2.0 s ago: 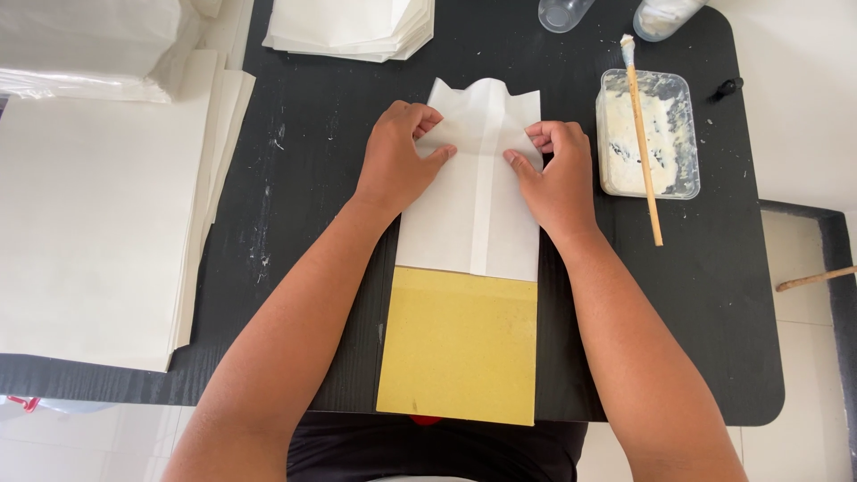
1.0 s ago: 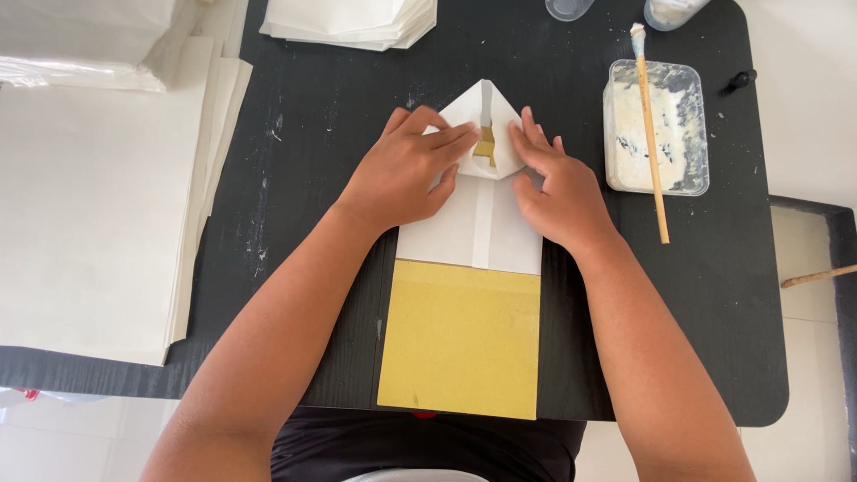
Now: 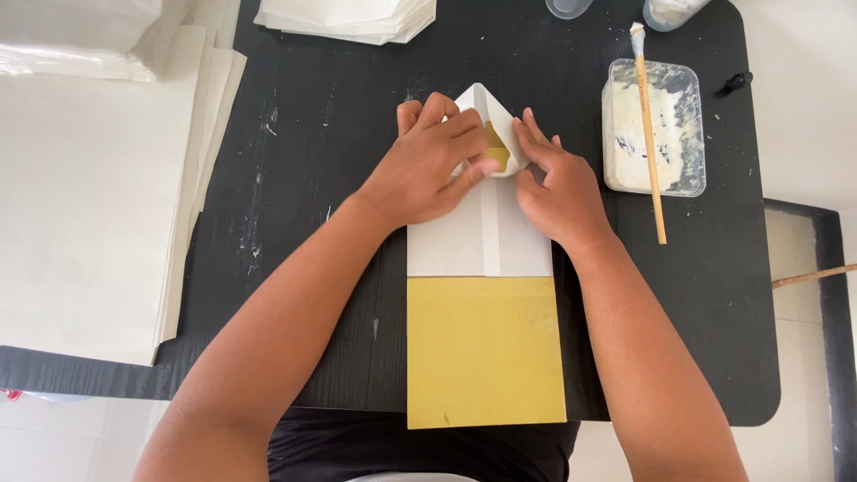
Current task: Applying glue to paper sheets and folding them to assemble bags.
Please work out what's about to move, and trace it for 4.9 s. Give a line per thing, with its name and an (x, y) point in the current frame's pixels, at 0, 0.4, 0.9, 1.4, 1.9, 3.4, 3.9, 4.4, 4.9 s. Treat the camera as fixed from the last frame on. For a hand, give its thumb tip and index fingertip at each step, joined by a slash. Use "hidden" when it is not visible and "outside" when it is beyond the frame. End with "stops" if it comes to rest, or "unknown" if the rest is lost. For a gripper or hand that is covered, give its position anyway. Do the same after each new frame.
left hand: (497, 169)/(473, 171) (514, 178)/(497, 162) (503, 189)/(483, 188) (489, 154)/(468, 110) (494, 189)/(479, 126) (464, 198)/(474, 160) (511, 188)/(507, 121) (512, 211)/(514, 117) (489, 217)/(487, 114)
right hand: (529, 179)/(512, 122) (546, 163)/(527, 113) (543, 162)/(527, 116) (514, 151)/(516, 123) (490, 162)/(493, 127) (464, 203)/(495, 129) (465, 207)/(508, 125) (510, 151)/(534, 115) (478, 186)/(528, 131)

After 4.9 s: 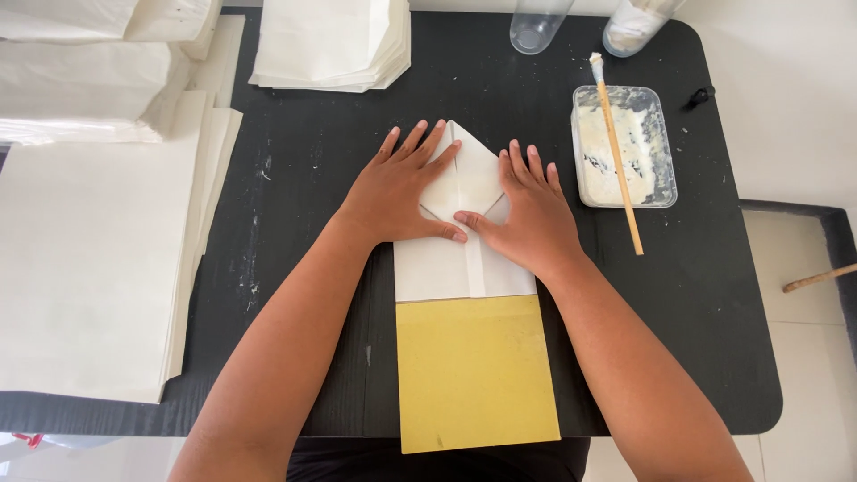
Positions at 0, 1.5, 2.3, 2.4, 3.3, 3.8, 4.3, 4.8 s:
yellow cardboard template: (475, 372) (467, 357) (478, 368) (474, 373) (471, 376) (471, 376) (463, 383) (462, 384)
left hand: (471, 241)/(462, 146) (435, 196)/(436, 152) (460, 184)/(471, 151) (475, 194)/(474, 151) (453, 176)/(451, 171) (457, 232)/(456, 188) (469, 215)/(462, 202) (456, 193)/(454, 189)
right hand: (457, 213)/(502, 158) (464, 207)/(525, 155) (475, 197)/(486, 160) (471, 203)/(479, 168) (463, 227)/(456, 230) (465, 208)/(459, 214) (463, 186)/(460, 188) (473, 179)/(469, 175)

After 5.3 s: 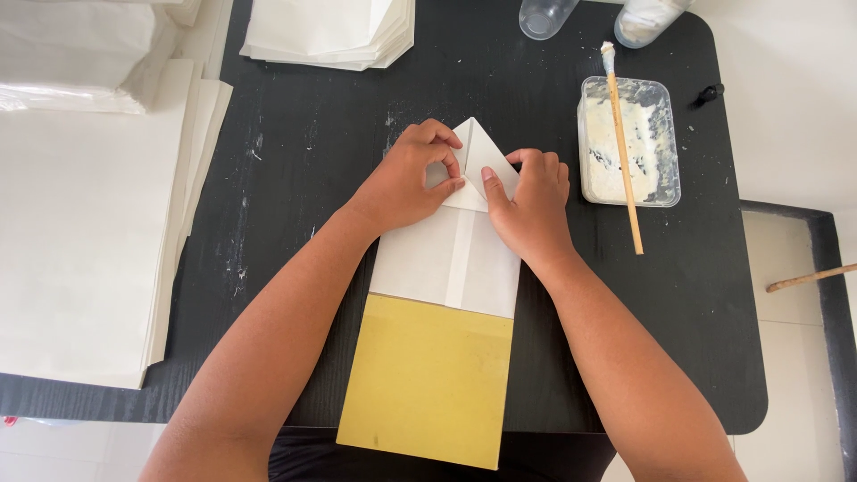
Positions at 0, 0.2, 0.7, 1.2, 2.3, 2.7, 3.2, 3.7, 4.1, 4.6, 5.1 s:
white paper bag: (453, 225) (454, 222) (453, 206) (470, 197) (452, 252) (457, 252) (473, 233) (475, 233) (479, 239) (482, 230) (482, 226)
yellow cardboard template: (427, 380) (425, 379) (435, 367) (465, 359) (502, 407) (504, 406) (509, 396) (509, 395) (506, 395) (501, 386) (499, 384)
left hand: (457, 184)/(454, 180) (463, 182)/(457, 178) (455, 162)/(436, 103) (450, 190)/(444, 101) (476, 176)/(468, 170) (471, 174)/(473, 166) (456, 163)/(463, 152) (470, 166)/(473, 135) (477, 171)/(494, 158) (470, 159)/(484, 130) (477, 175)/(477, 123)
right hand: (488, 172)/(511, 162) (492, 167)/(511, 162) (465, 186)/(510, 124) (476, 180)/(517, 116) (450, 211)/(481, 137) (451, 210)/(485, 133) (465, 192)/(505, 119) (468, 191)/(509, 123) (472, 187)/(512, 124) (485, 176)/(525, 117) (487, 170)/(528, 113)

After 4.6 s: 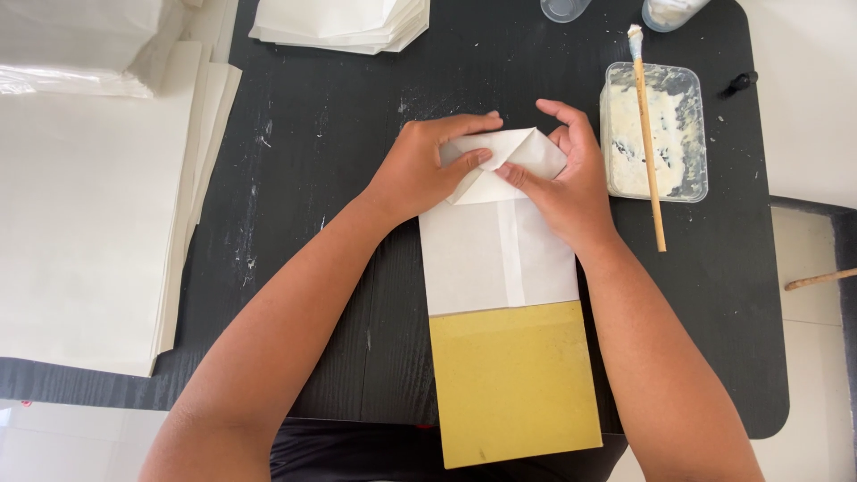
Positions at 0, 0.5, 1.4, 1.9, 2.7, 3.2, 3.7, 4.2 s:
white paper bag: (497, 222) (497, 218) (473, 239) (503, 204) (505, 191) stops
yellow cardboard template: (513, 383) (511, 381) (502, 396) (495, 364) (489, 345) stops
wooden glue brush: (648, 138) (648, 138) (648, 138) (648, 138) (648, 138) (697, 132) (807, 86) (824, 91)
left hand: (487, 148)/(502, 117) (493, 165)/(495, 110) (484, 153)/(488, 149) (460, 133)/(452, 116) (478, 170)/(483, 158) stops
right hand: (501, 166)/(545, 104) (503, 160)/(549, 99) (470, 186)/(505, 121) (519, 146)/(565, 101) (669, 126)/(690, 110) (704, 139)/(679, 107) (733, 97)/(704, 98) (701, 97)/(696, 106)

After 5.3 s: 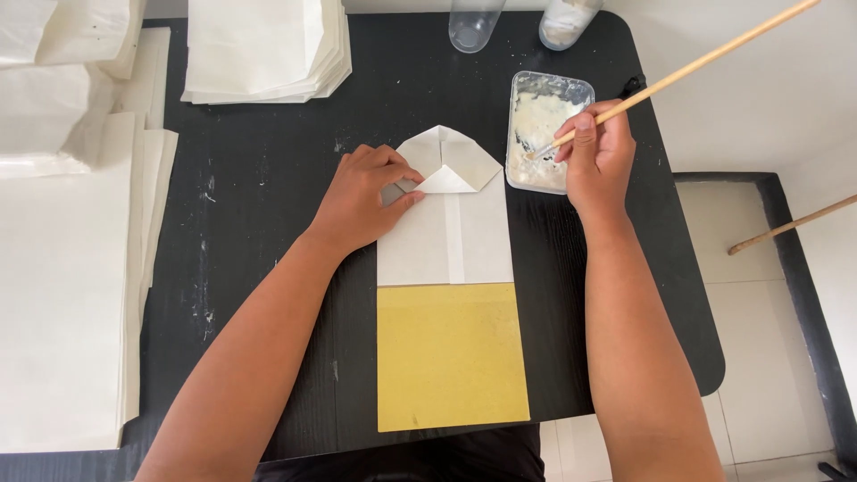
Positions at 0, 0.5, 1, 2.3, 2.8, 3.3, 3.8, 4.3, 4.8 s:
wooden glue brush: (672, 78) (650, 84) (675, 57) (676, 73) (655, 70) (681, 61) (675, 60) (642, 104) (612, 105)
clear plastic glue tub: (550, 133) (549, 130) (544, 125) (546, 115) stops
left hand: (414, 195)/(421, 182) (416, 194)/(420, 182) (415, 192)/(420, 179) (418, 193)/(421, 179) (417, 192)/(422, 179) (418, 188)/(420, 183) (415, 185)/(417, 181) (415, 182)/(421, 185) (439, 201)/(423, 180)
right hand: (589, 110)/(574, 121) (613, 110)/(595, 116) (609, 106)/(591, 113) (596, 107)/(582, 117) (582, 109)/(571, 119) (607, 104)/(594, 110) (601, 103)/(589, 111) (595, 106)/(590, 108) (531, 125)/(537, 121)

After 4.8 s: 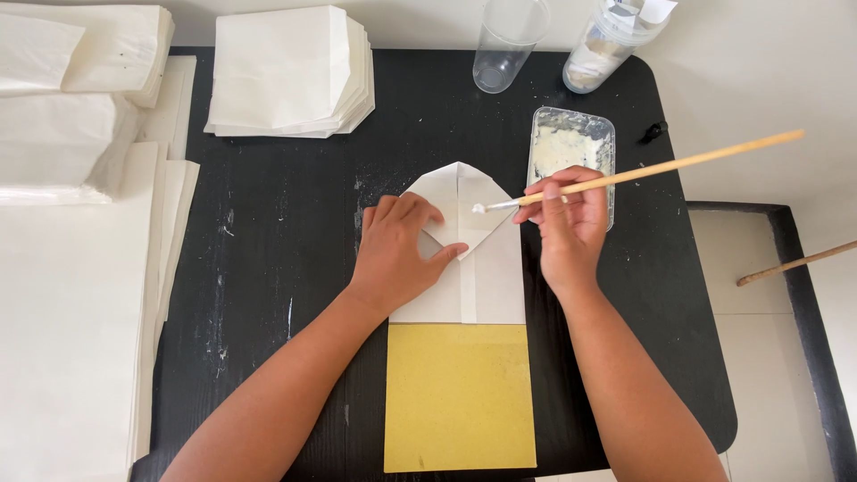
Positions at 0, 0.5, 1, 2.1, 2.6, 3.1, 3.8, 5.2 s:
wooden glue brush: (639, 171) (568, 182) (578, 184) (576, 208) (582, 194) (584, 191) (586, 199) (631, 194)
left hand: (456, 248)/(441, 224) (472, 255)/(410, 178) (470, 256)/(409, 179) (471, 256)/(410, 181) (473, 258)/(410, 179) (473, 260)/(410, 180) (472, 261)/(411, 180) (457, 273)/(454, 245)
right hand: (555, 183)/(560, 177) (485, 210)/(492, 203) (488, 209)/(494, 202) (479, 222)/(479, 213) (487, 228)/(488, 220) (490, 227)/(491, 218) (486, 223)/(488, 214) (526, 216)/(527, 204)

